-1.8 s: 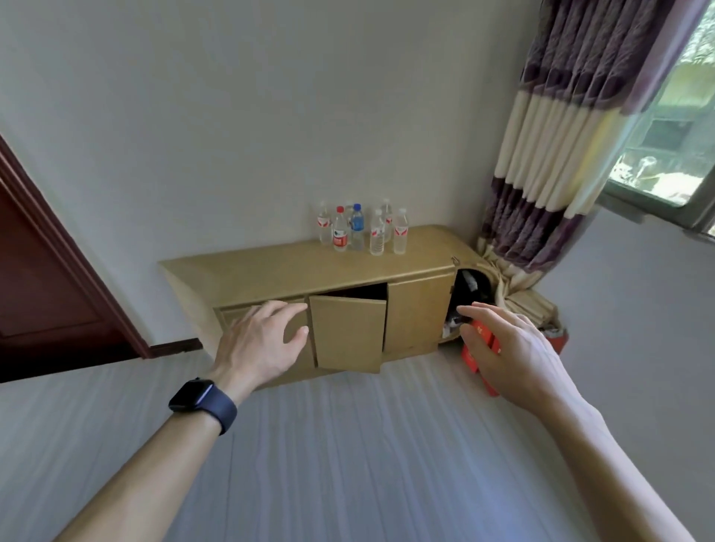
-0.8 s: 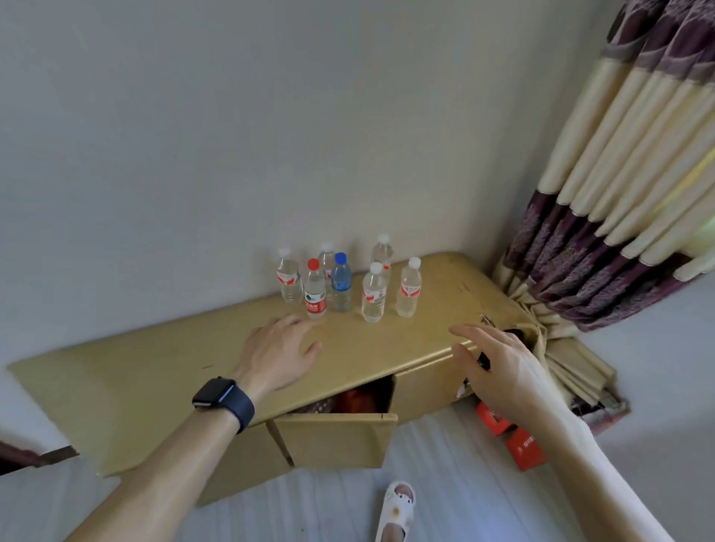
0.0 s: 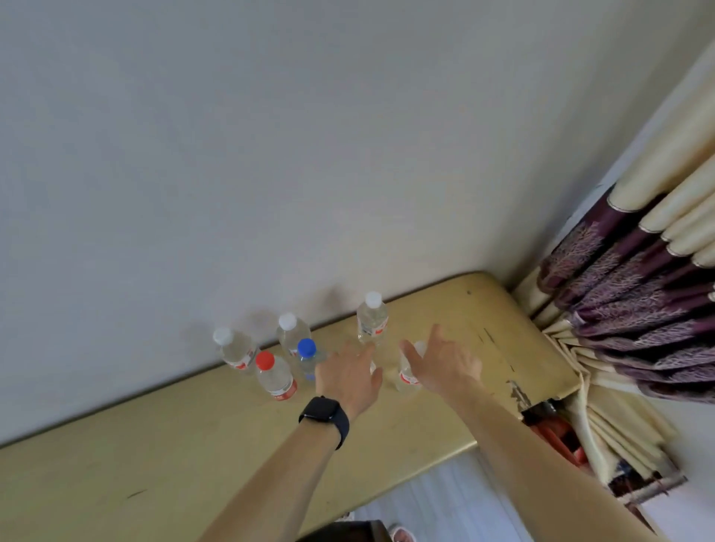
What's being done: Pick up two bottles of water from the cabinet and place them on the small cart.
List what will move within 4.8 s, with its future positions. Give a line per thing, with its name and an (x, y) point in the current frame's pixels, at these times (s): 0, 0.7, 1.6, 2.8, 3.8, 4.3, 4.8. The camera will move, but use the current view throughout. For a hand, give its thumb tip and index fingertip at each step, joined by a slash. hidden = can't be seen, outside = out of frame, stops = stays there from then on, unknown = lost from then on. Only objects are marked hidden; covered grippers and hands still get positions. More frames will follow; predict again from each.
left hand: (378, 366)/(367, 349) (393, 355)/(380, 348) unknown
right hand: (406, 339)/(437, 331) (415, 350)/(432, 349) unknown

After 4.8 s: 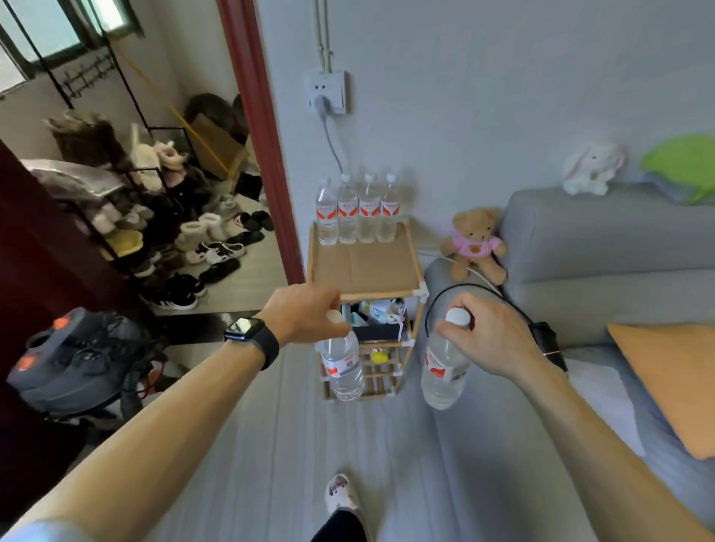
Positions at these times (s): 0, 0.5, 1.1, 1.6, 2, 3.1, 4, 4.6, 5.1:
white-capped water bottle with red label: (341, 360) (336, 241) (327, 207) stops
white-capped water bottle with red label: (446, 362) (409, 231) (355, 201) (340, 196) (344, 197) stops
left hand: (349, 322)/(331, 310) (340, 230)/(330, 221) (332, 196)/(326, 191) (331, 191)/(325, 188) (333, 192)/(326, 188) (324, 194)/(325, 188) (329, 189)/(328, 185) (332, 187)/(329, 183) (333, 187)/(333, 183)
right hand: (438, 325)/(456, 324) (408, 212)/(421, 211) (353, 190)/(362, 192) (332, 179)/(343, 187) (337, 182)/(347, 189) (338, 182)/(355, 190) (347, 183)/(350, 186) (342, 180)/(357, 186) (339, 180)/(348, 191)

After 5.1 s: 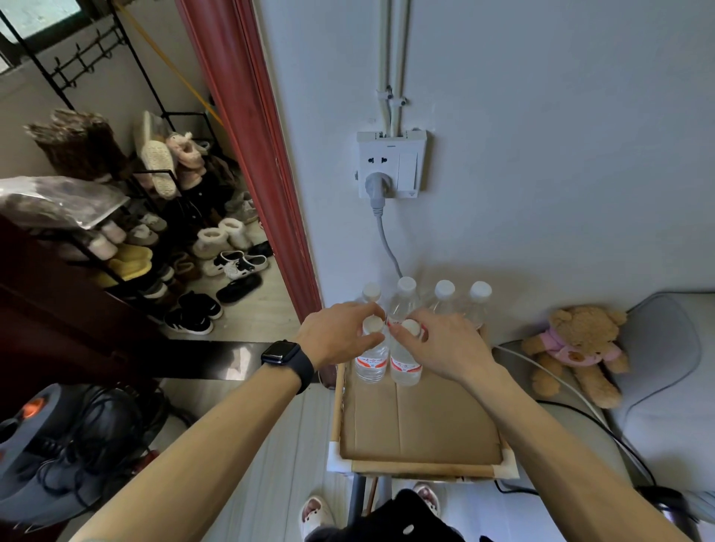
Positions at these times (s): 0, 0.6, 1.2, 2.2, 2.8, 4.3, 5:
right hand: (396, 322)/(409, 330) (407, 329)/(424, 334) (403, 326)/(419, 330) (397, 325)/(411, 326) (402, 341)/(415, 322) unknown

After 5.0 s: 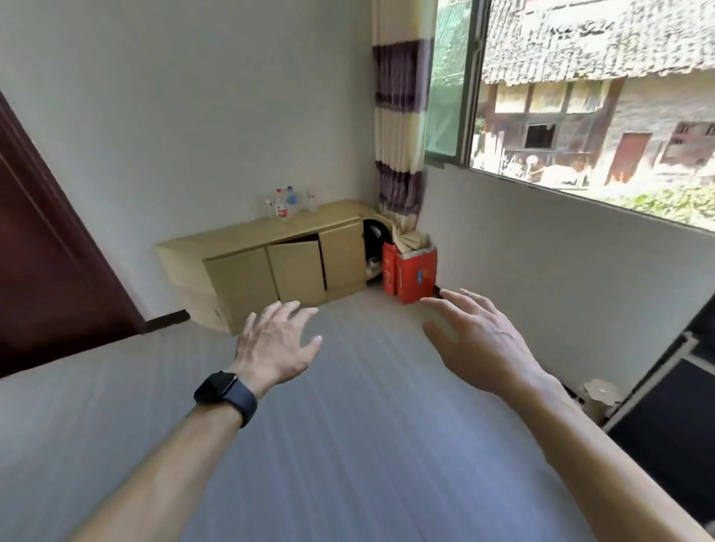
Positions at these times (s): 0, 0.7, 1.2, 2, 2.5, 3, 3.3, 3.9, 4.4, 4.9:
white-capped water bottle with red label: (269, 207) (269, 207) (269, 207) (269, 207) (269, 207) (269, 207) (273, 206) (272, 208) (261, 181) (306, 170)
white-capped water bottle with red label: hidden hidden (286, 198) (286, 198) (286, 198) (286, 198) (284, 200) (282, 190) (281, 156) (309, 170)
left hand: (320, 334)/(314, 305) (281, 234)/(275, 224) (262, 199)/(259, 193) (248, 179)/(245, 177) (250, 174)/(250, 173) (262, 181)/(260, 181) (269, 187)/(266, 190) (266, 189)/(264, 189) (261, 159)/(260, 160) (302, 149)/(303, 149)
right hand: (427, 324)/(422, 297) (344, 204)/(340, 195) (305, 180)/(304, 174) (285, 166)/(284, 164) (278, 165)/(279, 164) (275, 175)/(280, 179) (278, 187)/(284, 189) (278, 178)/(284, 178) (281, 141)/(285, 142) (308, 149)/(311, 152)

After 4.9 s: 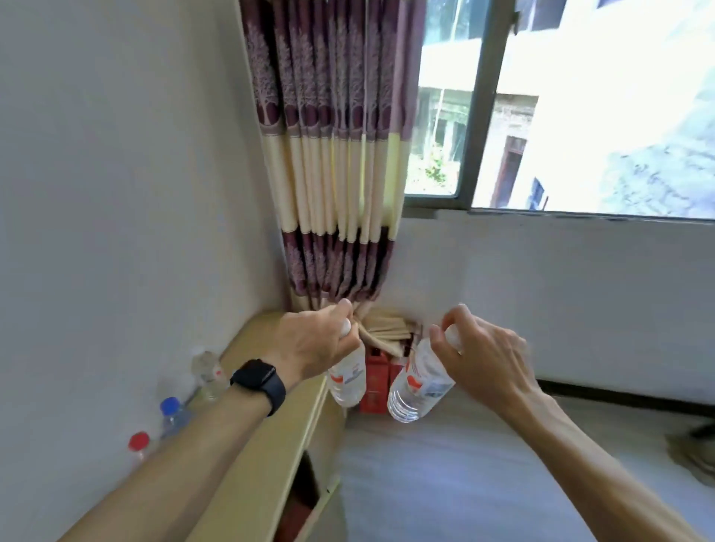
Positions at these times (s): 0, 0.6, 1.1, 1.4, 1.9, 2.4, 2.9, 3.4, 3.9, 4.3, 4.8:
white-capped water bottle with red label: (347, 369) outside outside outside outside hidden hidden hidden hidden hidden hidden
white-capped water bottle with red label: (423, 379) outside hidden hidden hidden hidden hidden hidden hidden hidden hidden
left hand: (356, 321)/(343, 318) outside outside outside unknown
right hand: (434, 327)/(449, 330) outside unknown

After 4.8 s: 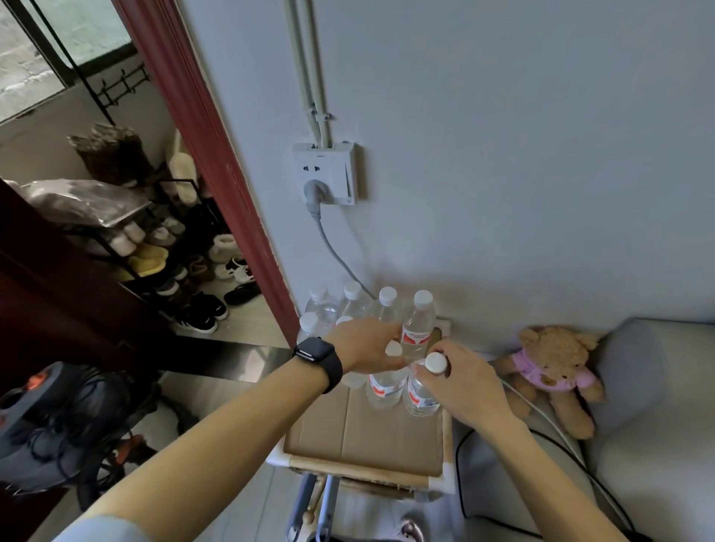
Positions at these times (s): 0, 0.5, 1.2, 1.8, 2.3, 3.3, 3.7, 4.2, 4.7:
white-capped water bottle with red label: (385, 379) (390, 377) (392, 371) (389, 366) (383, 358) stops
white-capped water bottle with red label: (425, 387) (429, 383) (428, 376) (429, 373) (427, 374) (417, 360) stops
left hand: (411, 358)/(403, 339) (406, 354)/(385, 336) (408, 344)/(397, 324) (400, 344)/(397, 325) (394, 336)/(388, 318) (393, 338)/(388, 323) (392, 332)/(390, 313) (384, 333)/(379, 322) (383, 334)/(382, 320)
right hand: (416, 366)/(430, 362) (427, 360)/(443, 355) (420, 337)/(438, 341) (425, 347)/(437, 346) (422, 347)/(434, 345) (414, 338)/(428, 333) (416, 346)/(424, 323) (411, 333)/(423, 327) (411, 330)/(423, 326)

